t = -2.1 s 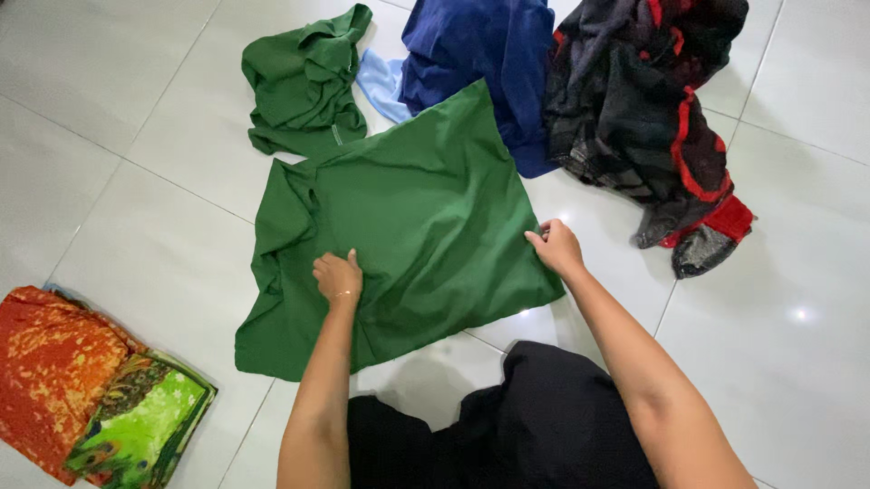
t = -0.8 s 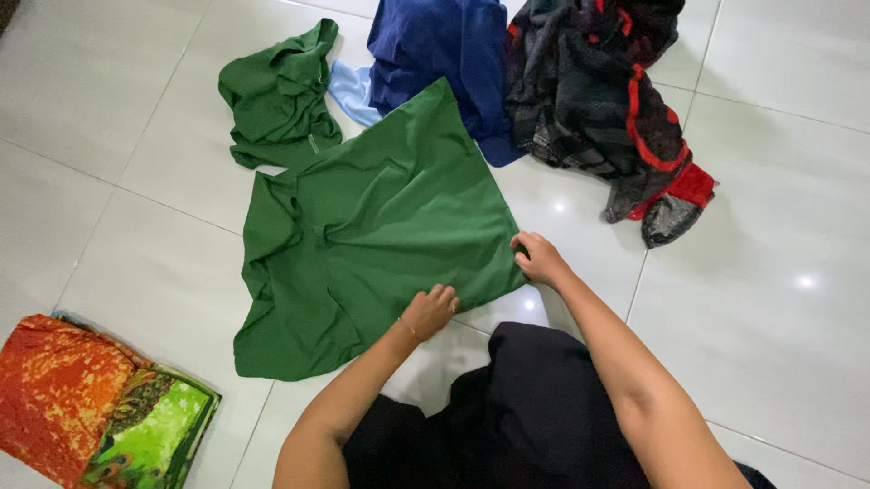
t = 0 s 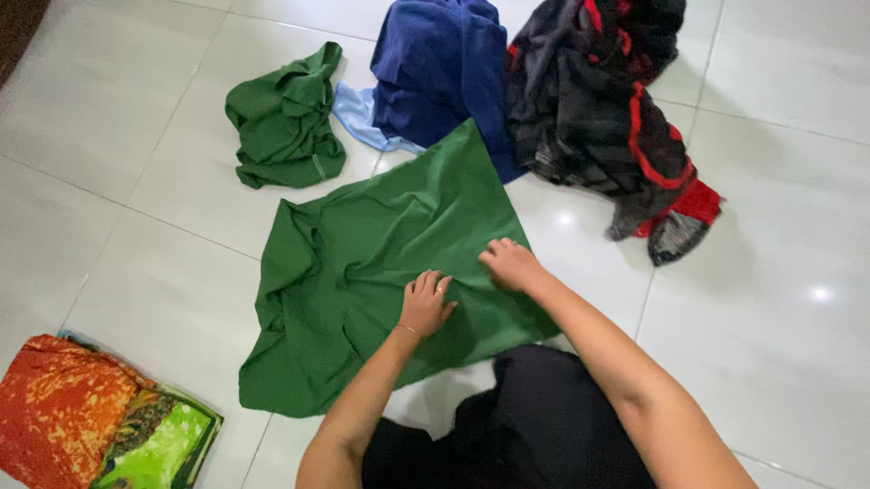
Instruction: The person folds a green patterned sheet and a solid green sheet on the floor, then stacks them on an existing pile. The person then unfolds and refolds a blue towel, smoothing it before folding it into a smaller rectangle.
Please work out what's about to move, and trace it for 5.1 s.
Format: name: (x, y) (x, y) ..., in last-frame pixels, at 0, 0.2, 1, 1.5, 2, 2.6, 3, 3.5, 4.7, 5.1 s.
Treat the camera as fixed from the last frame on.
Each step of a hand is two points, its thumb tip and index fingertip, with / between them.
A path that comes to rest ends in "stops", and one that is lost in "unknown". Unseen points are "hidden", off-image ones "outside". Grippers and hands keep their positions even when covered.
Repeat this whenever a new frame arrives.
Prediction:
solid green rectangular sheet: (394, 274) (395, 272) (410, 269) (412, 268) (414, 263) (403, 255) (401, 252) (400, 250) (411, 254) (407, 254)
left hand: (454, 304)/(449, 278) (438, 273)/(425, 256) (355, 187)/(352, 184) (364, 190)/(360, 181) (338, 199)/(333, 186) (321, 183)/(308, 173) (389, 226)/(373, 201) (343, 226)/(341, 215) (288, 417)/(277, 420) (288, 364)/(262, 362)
right hand: (500, 273)/(487, 259) (476, 254)/(467, 239) (462, 126)/(452, 115) (466, 120)/(463, 117) (482, 110)/(479, 108) (460, 141)/(461, 111) (420, 219)/(415, 189) (435, 204)/(439, 177) (392, 348)/(353, 307) (326, 269)/(327, 254)

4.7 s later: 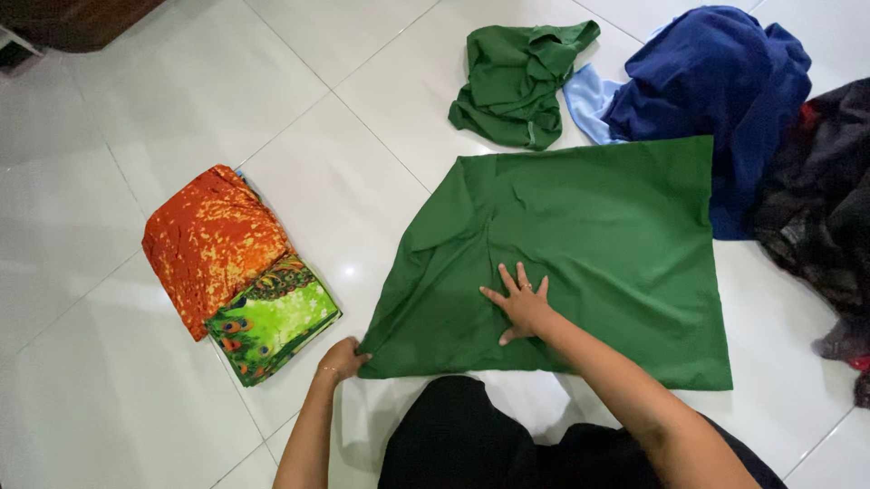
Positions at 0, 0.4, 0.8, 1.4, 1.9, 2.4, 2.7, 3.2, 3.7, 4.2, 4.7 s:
solid green rectangular sheet: (560, 265) (559, 264) (558, 266) (544, 262) (542, 258) stops
left hand: (371, 357)/(359, 354) (394, 311)/(373, 297) (399, 301)/(385, 289) (358, 278)/(350, 268) (363, 284)/(363, 270) (377, 330)/(376, 307) (367, 337)/(367, 309) (489, 320)/(467, 314) (472, 306)/(465, 306) (477, 324)/(472, 315) (484, 339)/(484, 300)
right hand: (507, 348)/(482, 289) (470, 240)/(474, 226) (462, 234)/(477, 223) (416, 166)/(406, 156) (401, 210)/(379, 167) (385, 308)/(382, 276) (400, 301)/(403, 271) (479, 272)/(490, 261) (464, 280)/(476, 257) (476, 255)/(477, 217) (465, 276)/(479, 242)

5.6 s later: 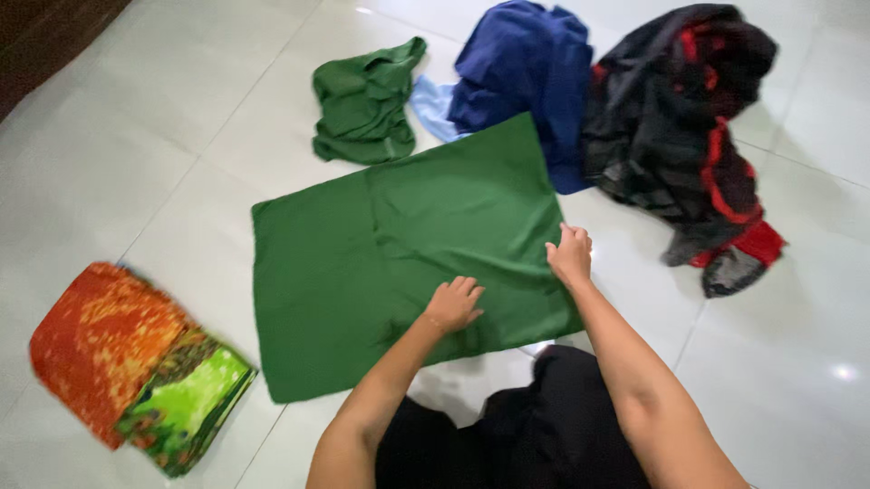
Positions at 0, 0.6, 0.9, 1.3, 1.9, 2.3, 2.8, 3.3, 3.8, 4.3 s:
solid green rectangular sheet: (408, 261) (408, 263) (416, 261) (413, 258) (388, 267) (369, 270) (361, 274) (365, 278) (369, 274) (454, 253)
left hand: (478, 313)/(480, 288) (557, 222)/(551, 207) (556, 204)/(553, 184) (549, 200)/(531, 177) (449, 187)/(439, 156) (376, 210)/(363, 171) (324, 239)/(311, 206) (345, 248)/(337, 222) (393, 251)/(372, 222) (470, 235)/(455, 207)
right hand: (547, 244)/(563, 222) (559, 257)/(574, 236) (558, 256)/(571, 242) (546, 272)/(543, 248) (485, 281)/(458, 251) (408, 295)/(382, 259) (350, 317)/(321, 281) (393, 241)/(390, 222) (443, 222)/(433, 200) (523, 193)/(513, 164)

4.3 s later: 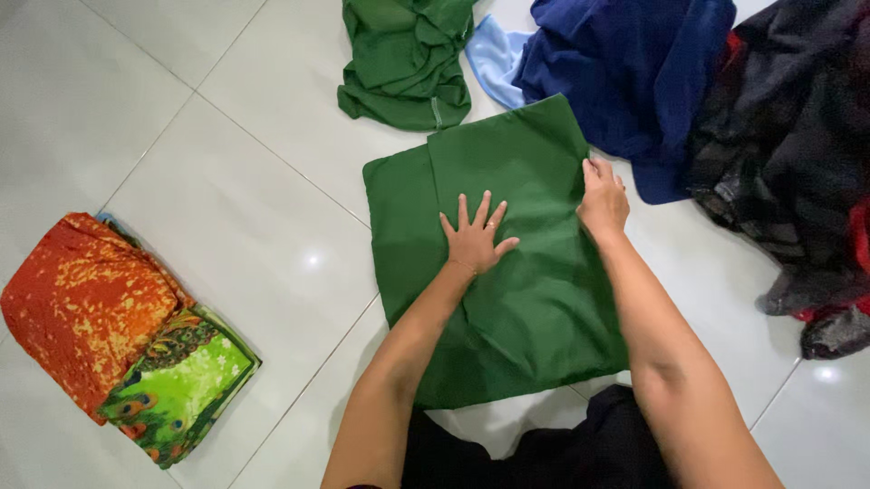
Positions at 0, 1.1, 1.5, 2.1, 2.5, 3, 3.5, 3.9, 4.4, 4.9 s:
solid green rectangular sheet: (492, 258) (502, 258) (495, 262) (480, 265) (469, 264) (467, 265) (468, 269) (466, 263) stops
left hand: (515, 241)/(501, 202) (457, 188)/(450, 165) (452, 164)/(440, 112) (385, 211)/(376, 174) (370, 199)/(368, 166) (373, 222)/(367, 194) (380, 221)/(368, 199) (412, 219)/(405, 184) (428, 231)/(417, 202) (465, 316)/(462, 269)
right hand: (589, 198)/(584, 160) (475, 277)/(456, 274) (489, 265)/(457, 256) (411, 313)/(390, 281) (422, 297)/(380, 278) (464, 250)/(457, 235) (541, 217)/(532, 202) (501, 223)/(499, 198) (510, 225)/(529, 193) (494, 293)/(499, 250)

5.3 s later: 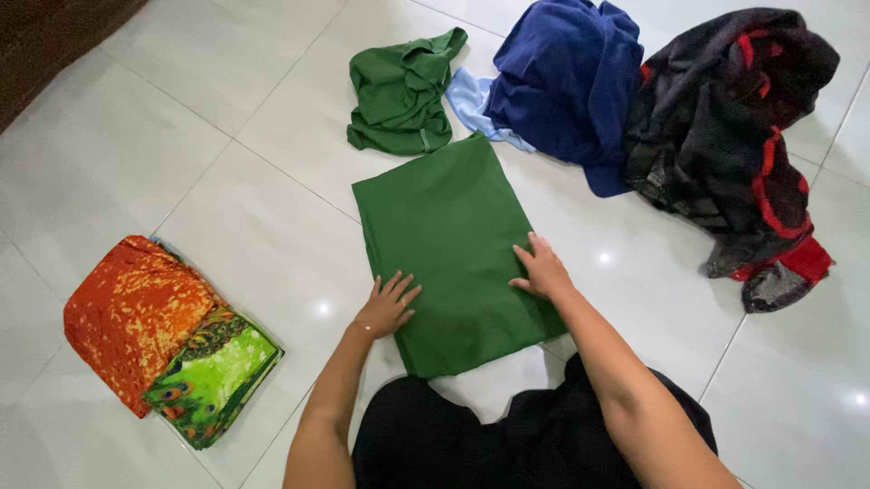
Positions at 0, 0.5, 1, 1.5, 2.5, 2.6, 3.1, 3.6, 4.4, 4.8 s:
solid green rectangular sheet: (455, 258) (457, 256) (461, 259) (460, 262) (448, 232) (448, 231) (470, 273) (471, 272) (470, 262) (471, 263)
left hand: (416, 314)/(423, 283) (399, 335)/(416, 329) (403, 321)/(414, 316) (430, 367)/(435, 313) (398, 253)/(370, 244) (404, 257)/(376, 241) (413, 307)/(409, 287) (400, 284)/(398, 281) (386, 245)/(381, 230) (385, 242)/(392, 233)
right hand: (513, 283)/(518, 244) (536, 283)/(536, 269) (559, 280)/(551, 290) (548, 287)/(518, 277) (526, 226)/(508, 198) (530, 231)/(498, 206) (527, 277)/(527, 271) (540, 250)/(530, 249) (524, 215)/(513, 203) (517, 214)/(524, 188)

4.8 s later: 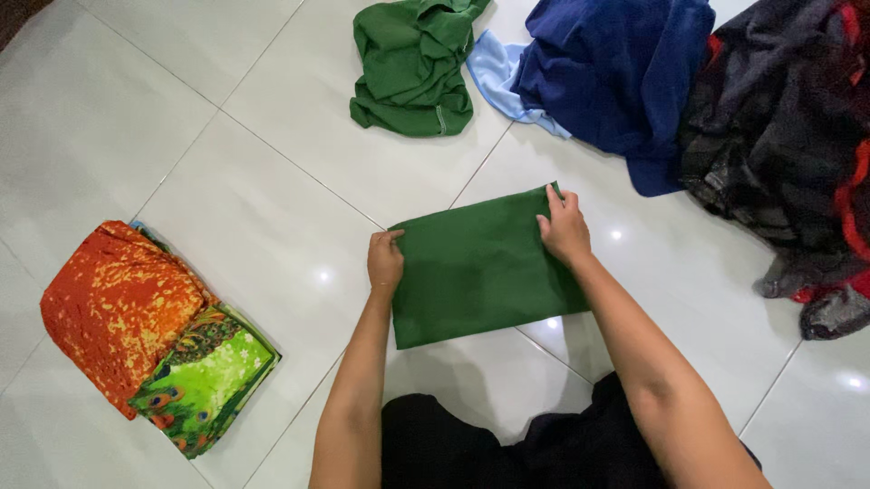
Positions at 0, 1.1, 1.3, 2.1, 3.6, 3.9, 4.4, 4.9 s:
solid green rectangular sheet: (487, 268) (483, 262) (483, 260) (497, 263) (472, 274) (470, 273) (469, 270) (439, 286)
left hand: (392, 240)/(401, 229) (441, 256)/(401, 227) (481, 307)/(460, 242) (519, 312)/(505, 231) (474, 268)/(458, 230) (482, 335)/(463, 266) (452, 321)/(428, 297) (397, 305)/(386, 299)
right hand: (541, 216)/(551, 186) (545, 220)/(566, 197) (548, 245)/(573, 226) (551, 266)/(544, 211) (467, 240)/(476, 207) (465, 239)/(484, 203) (465, 247)/(470, 203) (466, 271)/(489, 234)

